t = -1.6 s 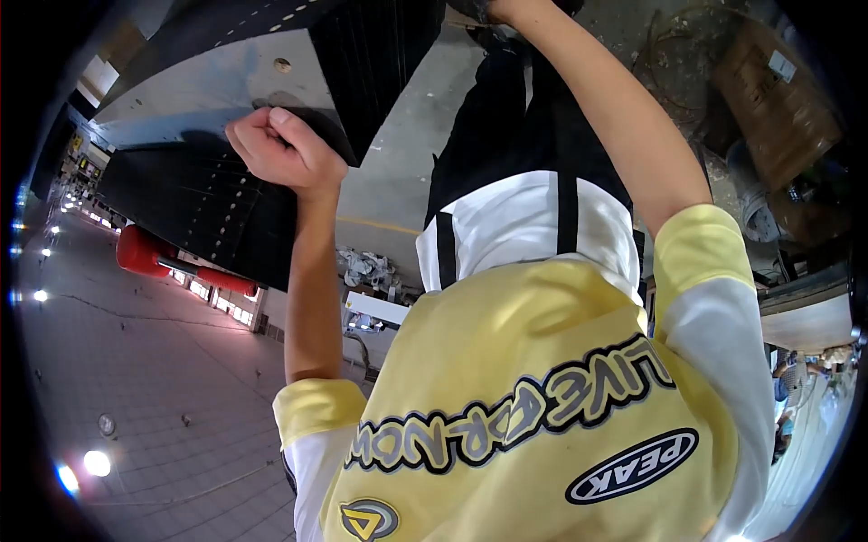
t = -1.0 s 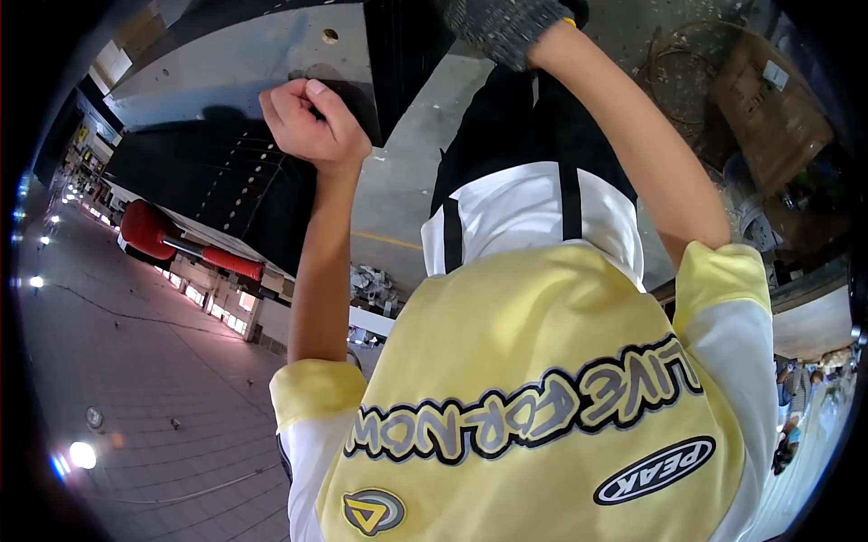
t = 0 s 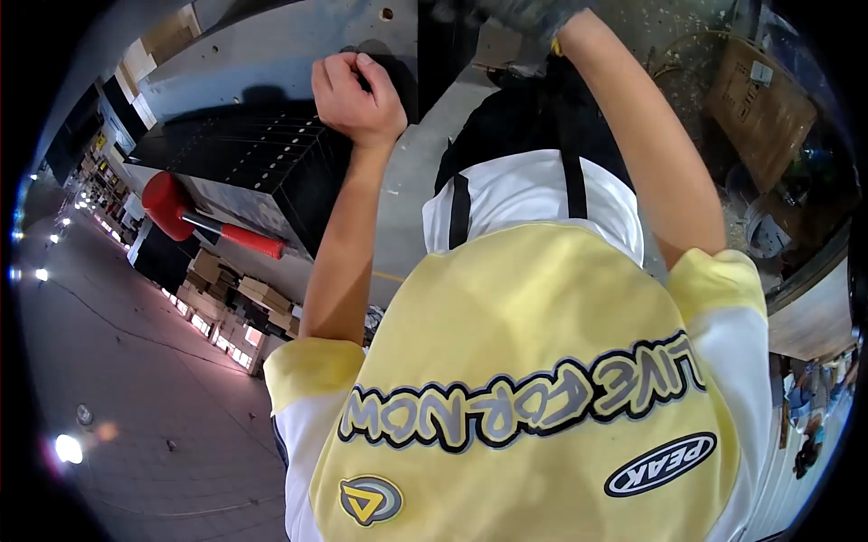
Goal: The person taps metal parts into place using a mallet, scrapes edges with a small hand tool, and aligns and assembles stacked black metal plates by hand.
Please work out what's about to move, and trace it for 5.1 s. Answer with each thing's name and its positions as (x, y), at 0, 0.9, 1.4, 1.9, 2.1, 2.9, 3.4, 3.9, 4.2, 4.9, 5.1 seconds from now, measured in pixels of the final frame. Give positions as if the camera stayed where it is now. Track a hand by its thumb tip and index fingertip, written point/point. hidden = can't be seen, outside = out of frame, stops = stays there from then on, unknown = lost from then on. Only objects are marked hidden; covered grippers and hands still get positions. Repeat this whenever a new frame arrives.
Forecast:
left hand: (366, 57)/(361, 65) (363, 58)/(359, 66) (361, 59)/(358, 68) (361, 58)/(358, 71) (357, 57)/(355, 71) (346, 66)/(338, 83) (335, 77)/(324, 83) (326, 82)/(312, 78) (327, 82)/(310, 79) stops

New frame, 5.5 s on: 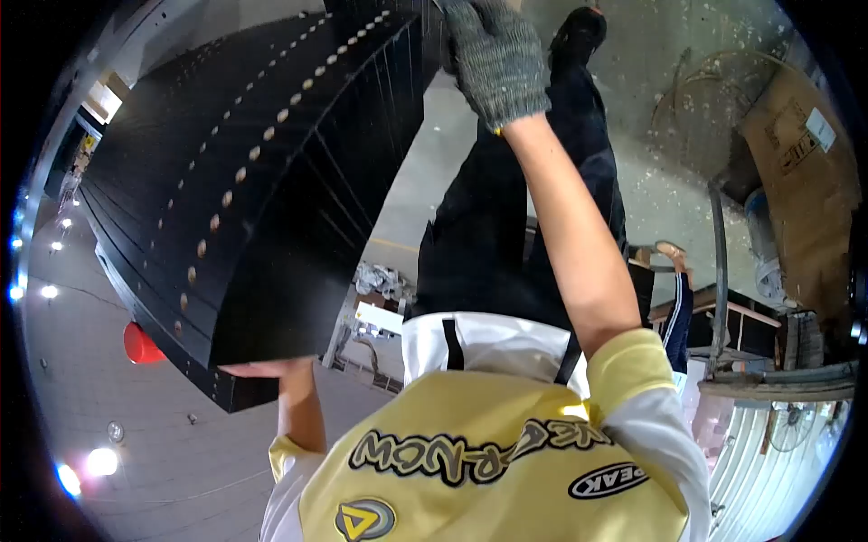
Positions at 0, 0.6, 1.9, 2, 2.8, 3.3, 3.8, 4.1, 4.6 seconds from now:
small flat metal scraper blade: hidden hidden (275, 144) (311, 124) (198, 304) (206, 287) hidden hidden hidden
left hand: (228, 351)/(203, 313) (228, 339)/(235, 329) (253, 364)/(179, 380) (255, 328)/(186, 343) (239, 304)/(198, 318) (272, 336)/(175, 352) (315, 329)/(235, 324) (320, 319)/(235, 328) (308, 323)/(224, 333)
right hand: (448, 6)/outside outside (355, 180)/(249, 130) (359, 167)/(322, 100) (315, 377)/(266, 312) (319, 360)/(275, 294) (314, 298)/(284, 225) (436, 41)/(435, 9) (382, 60)/(363, 18)

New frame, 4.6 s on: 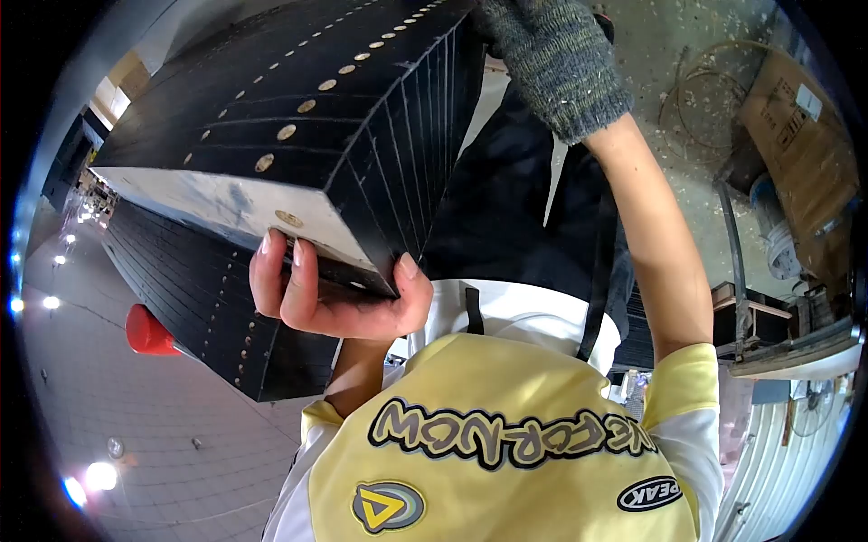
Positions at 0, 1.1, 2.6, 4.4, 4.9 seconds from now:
left hand: (394, 252)/(286, 252) (391, 262)/(261, 261) (463, 118)/(444, 111) (457, 118)/(456, 116) unknown
right hand: outside (514, 12)/outside outside/(455, 15) (449, 5)/(462, 24) unknown

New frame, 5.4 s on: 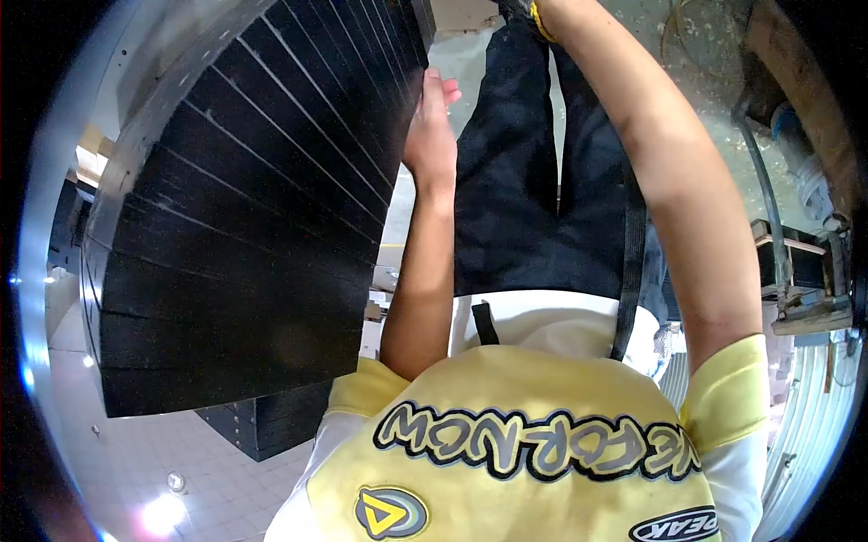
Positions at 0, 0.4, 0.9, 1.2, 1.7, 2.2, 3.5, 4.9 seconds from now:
small flat metal scraper blade: hidden hidden hidden hidden hidden hidden (163, 4) outside

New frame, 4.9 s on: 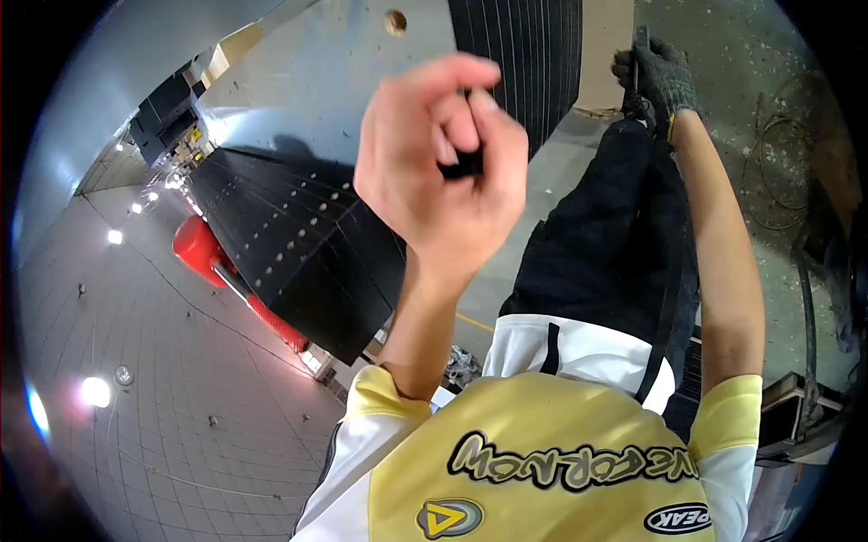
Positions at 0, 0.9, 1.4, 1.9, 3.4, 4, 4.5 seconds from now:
left hand: (482, 97)/(476, 71) outside (505, 70)/(499, 5) (497, 73)/(489, 16) (514, 77)/(512, 26) (513, 73)/(518, 24) (509, 79)/(510, 28)
right hand: (637, 39)/(631, 45) (673, 120)/(676, 127) (616, 1)/outside outside (618, 1)/outside outside outside

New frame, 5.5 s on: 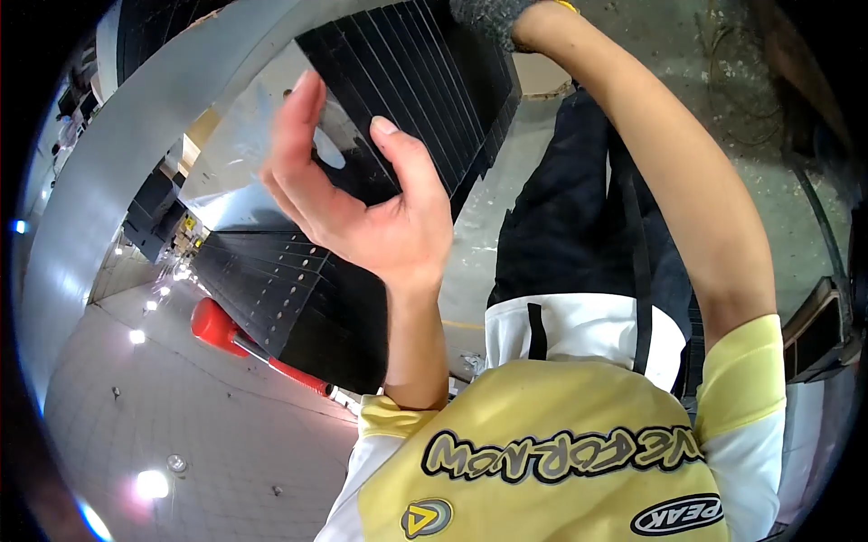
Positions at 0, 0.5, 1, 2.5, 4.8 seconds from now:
left hand: (381, 124)/(305, 87) (384, 121)/(324, 83) (380, 125)/(324, 84) (377, 131)/(324, 87) (373, 189)/(353, 174)

